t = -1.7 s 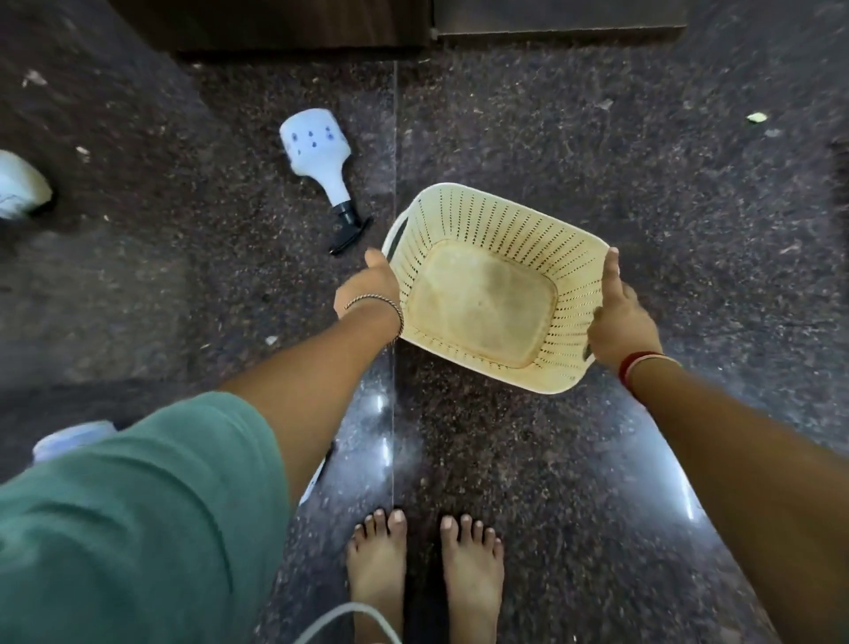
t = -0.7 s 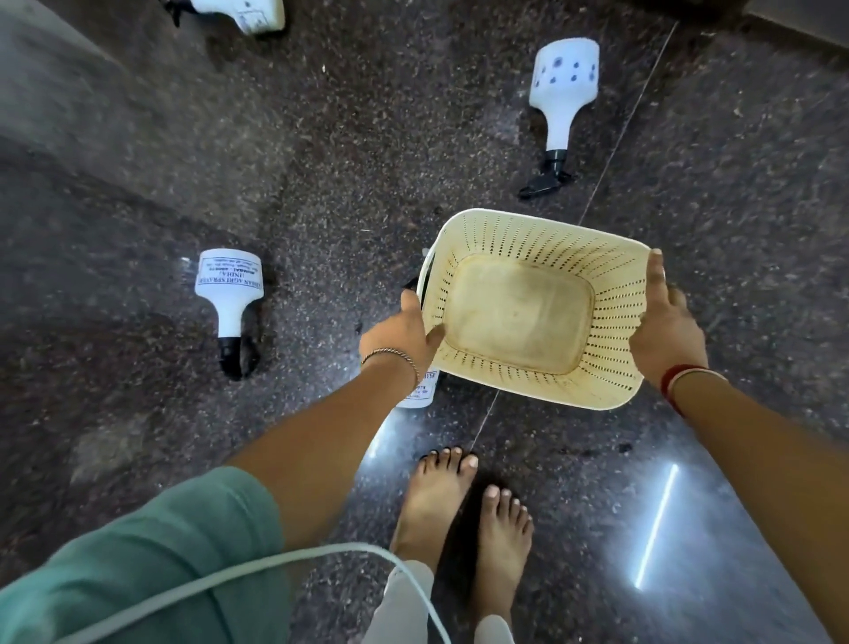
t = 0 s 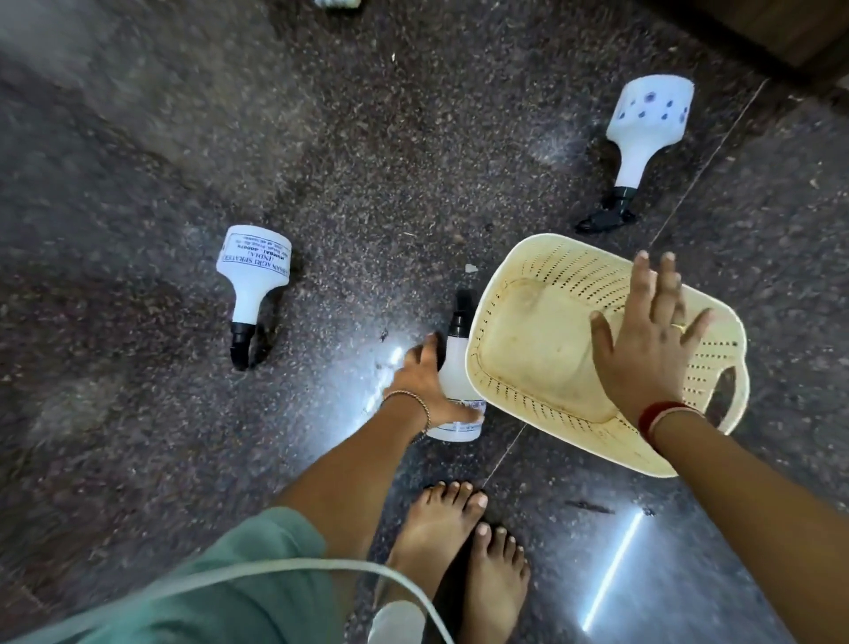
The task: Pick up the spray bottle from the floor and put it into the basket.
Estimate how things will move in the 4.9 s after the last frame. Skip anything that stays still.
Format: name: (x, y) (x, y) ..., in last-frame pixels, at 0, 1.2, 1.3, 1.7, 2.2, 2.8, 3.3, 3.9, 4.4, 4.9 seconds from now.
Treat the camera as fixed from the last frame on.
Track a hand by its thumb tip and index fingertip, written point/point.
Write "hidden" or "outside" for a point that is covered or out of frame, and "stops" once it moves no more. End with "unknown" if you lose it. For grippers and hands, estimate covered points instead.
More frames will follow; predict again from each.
white spray bottle with black trigger: (459, 385) (599, 281) (599, 313) (537, 342) (517, 337) (511, 337) (513, 338) (582, 321) (582, 321) (561, 328)
white spray bottle with black trigger: (251, 276) (251, 276) (251, 276) (251, 276) (251, 276) (254, 274) (260, 255) (817, 157) (679, 261) (616, 308)
right hand: (597, 312)/(643, 256) (566, 213)/(601, 177) (589, 263)/(615, 235) (521, 341)/(538, 330) (508, 337)/(524, 323) (508, 340)/(525, 322) (507, 344)/(523, 320) (661, 296)/(816, 220) (628, 364)/(655, 316) (611, 320)/(646, 298)

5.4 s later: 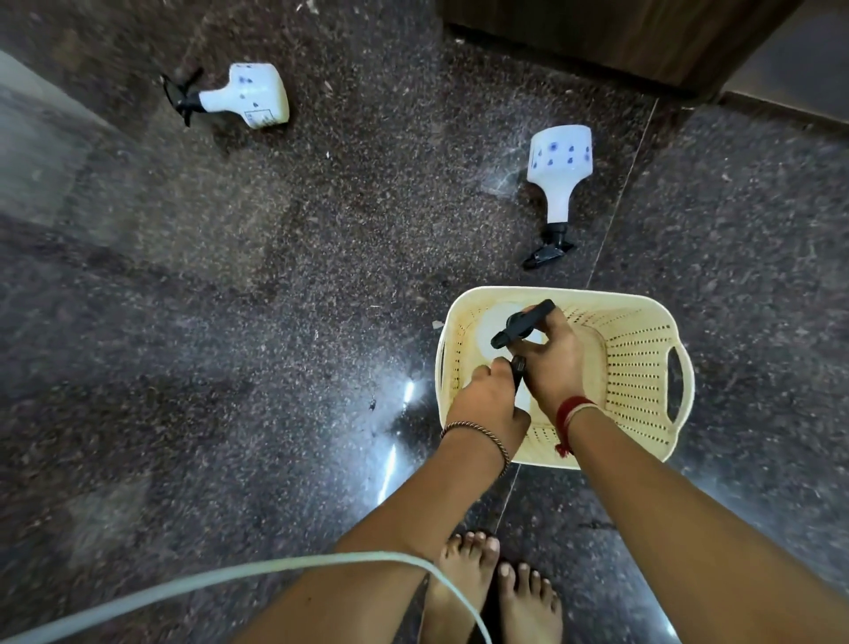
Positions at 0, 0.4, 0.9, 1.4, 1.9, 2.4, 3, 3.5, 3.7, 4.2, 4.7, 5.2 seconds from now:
white spray bottle with black trigger: (509, 392) (493, 395) (495, 398) (484, 397) stops
white spray bottle with blue dots: (558, 173) (558, 173) (558, 173) (559, 172) (582, 180) (633, 214) (589, 415) (563, 395) (557, 392) (560, 385) stops
white spray bottle with blue dots: (243, 96) (243, 96) (243, 96) (243, 96) (243, 96) (243, 96) (243, 96) (243, 96) (243, 96) (243, 96) (243, 96) (245, 133)
left hand: (508, 405)/(502, 376) (495, 407)/(492, 381) (523, 402)/(489, 372) (469, 258)/(444, 223) (435, 287)/(420, 276) (426, 347)/(411, 324) (403, 354)/(388, 340) (444, 344)/(441, 318) (467, 313)/(467, 277) (267, 143)/(244, 110) (239, 182)/(206, 135) (228, 235)/(204, 200)
right hand: (513, 338)/(520, 316) (533, 351)/(516, 321) (554, 355)/(571, 298) (574, 261)/(539, 221) (549, 261)/(542, 240) (680, 248)/(691, 227) (595, 422)/(606, 409) (570, 422)/(617, 398) (575, 371)/(634, 352) (389, 208)/(414, 164) (271, 157)/(236, 80) (241, 161)/(244, 110)

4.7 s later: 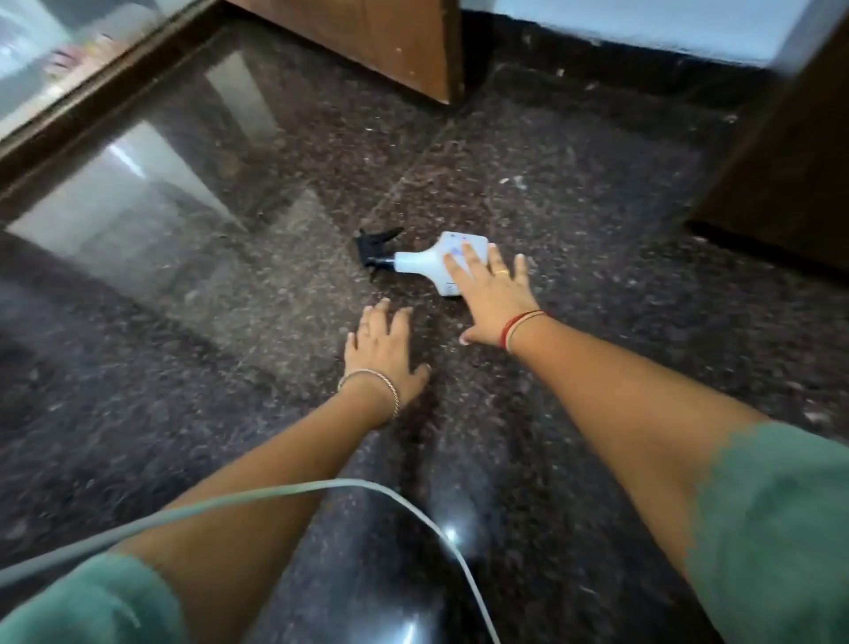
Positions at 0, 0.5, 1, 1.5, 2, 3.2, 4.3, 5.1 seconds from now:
white spray bottle with blue dots: (442, 263) (433, 301) (586, 561) hidden hidden outside outside outside
left hand: (426, 364)/(402, 304) (398, 433)/(377, 379) (559, 443)/(526, 484) unknown
right hand: (465, 337)/(452, 252) (425, 333)/(442, 278) outside/(583, 536) unknown

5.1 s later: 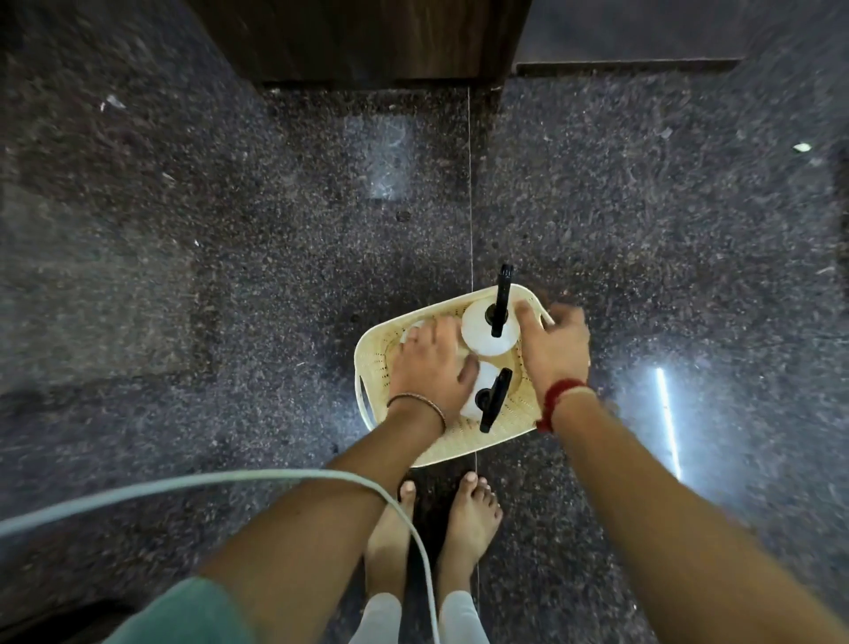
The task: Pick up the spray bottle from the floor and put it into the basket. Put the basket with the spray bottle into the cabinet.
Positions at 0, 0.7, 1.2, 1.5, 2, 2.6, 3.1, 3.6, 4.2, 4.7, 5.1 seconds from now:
cream plastic basket: (458, 374) (458, 374) (458, 374) (462, 373) (469, 370) (661, 297) (809, 182) (815, 78) (825, 92) (843, 75) (845, 98)
white spray bottle with black trigger: (420, 409) (420, 409) (420, 409) (422, 408) (423, 406) (562, 315) (679, 173) (699, 96) (712, 84) (729, 63) (729, 83)
white spray bottle with black trigger: (417, 340) (437, 345) (431, 348) (430, 347) (437, 344) (611, 245) (738, 126) (740, 49) (766, 49) (792, 39) (794, 56)
white spray bottle with blue dots: (480, 393) (478, 388) (479, 390) (478, 390) (483, 392) (661, 344) (786, 228) (806, 133) (791, 146) (803, 130) (801, 149)
white spray bottle with blue dots: (491, 325) (491, 325) (491, 325) (490, 326) (502, 328) (725, 267) outside outside outside outside outside
dark wooden cabinet door: (365, 40) (365, 40) (365, 40) (365, 40) (365, 40) (365, 40) (365, 40) (365, 40) (365, 40) outside outside
left hand: (477, 348)/(456, 324) (432, 348)/(421, 335) (377, 377)/(333, 364) (389, 411)/(381, 404) (377, 401)/(378, 395) (495, 270)/(502, 264) (622, 102)/(620, 121) (614, 53)/(611, 68) outside outside outside
right hand: (516, 297)/(549, 308) (486, 391)/(492, 391) (562, 341)/(596, 344) (529, 367)/(536, 350) (557, 372)/(555, 365) (799, 371)/(776, 350) outside outside outside outside outside

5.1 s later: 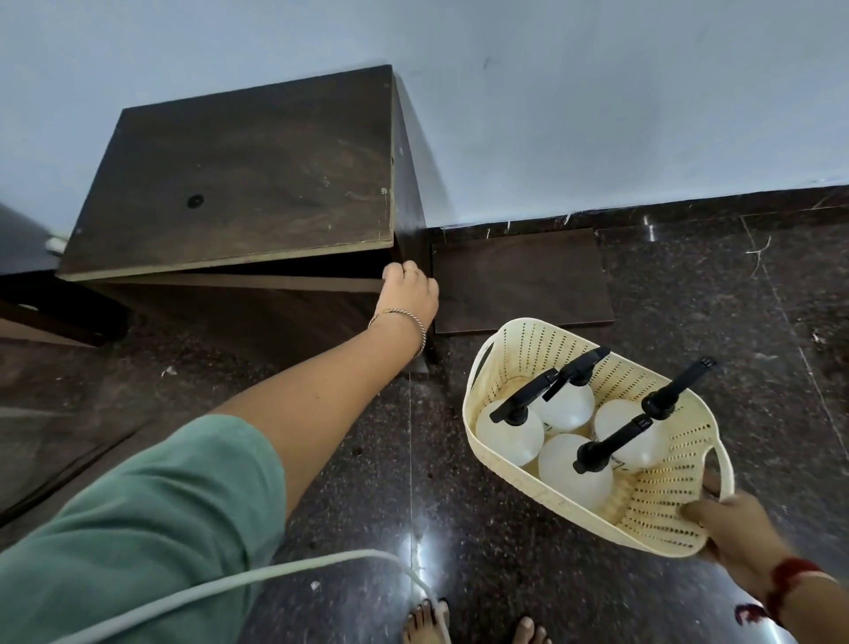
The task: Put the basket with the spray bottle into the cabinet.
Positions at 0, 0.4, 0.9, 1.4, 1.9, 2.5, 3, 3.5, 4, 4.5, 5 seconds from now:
cream plastic basket: (594, 438) (566, 451) (480, 442) (376, 433) (322, 409) (324, 372) (312, 339) (310, 304) (313, 296) (311, 293) (306, 282)
white spray bottle with black trigger: (511, 430) (482, 449) (402, 457) (304, 464) (259, 439) (269, 404) (275, 371) (280, 324) (281, 310) (278, 303) (275, 302)
white spray bottle with black trigger: (565, 398) (537, 412) (450, 413) (350, 413) (301, 392) (304, 360) (299, 329) (299, 289) (300, 280) (298, 274) (296, 274)
white spray bottle with blue dots: (577, 470) (553, 484) (473, 477) (373, 470) (321, 442) (328, 402) (318, 362) (317, 317) (319, 305) (316, 300) (311, 299)
white spray bottle with blue dots: (634, 429) (605, 440) (515, 424) (411, 414) (356, 392) (355, 354) (338, 322) (338, 288) (341, 280) (340, 276) (312, 272)
dark wooden cabinet door: (252, 313) (227, 355) (198, 418) (134, 437) (90, 441) (122, 358) stops
left hand: (417, 302)/(415, 281) (392, 372)/(376, 369) (260, 506)/(269, 462) (113, 555)/(67, 477) (36, 550)/outside (181, 396)/(145, 355) (235, 350)/(232, 326) (241, 305)/(238, 283) (244, 290)/(241, 271) (241, 279)/(239, 260) (244, 302)/(235, 288)
right hand: (678, 519)/(671, 492) (650, 529)/(639, 488) (560, 502)/(545, 461) (445, 475)/(436, 445) (385, 444)/(383, 427) (388, 390)/(384, 382) (382, 344)/(379, 333) (372, 299)/(363, 290) (373, 290)/(365, 281) (370, 287)/(363, 280) (303, 313)/(297, 275)

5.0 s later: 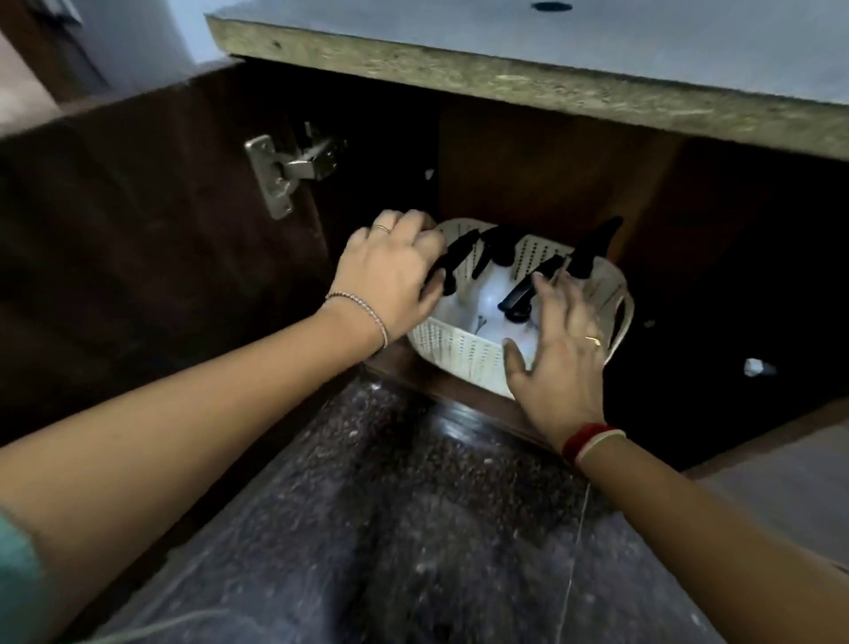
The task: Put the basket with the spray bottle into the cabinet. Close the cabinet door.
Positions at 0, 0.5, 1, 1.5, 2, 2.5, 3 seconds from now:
dark wooden cabinet door: (153, 266) (153, 266) (153, 266) (127, 348) (205, 417) (381, 351) (447, 306)
left hand: (439, 275)/(433, 247) outside outside outside unknown
right hand: (509, 345)/(539, 278) (98, 382)/(40, 181) outside outside unknown

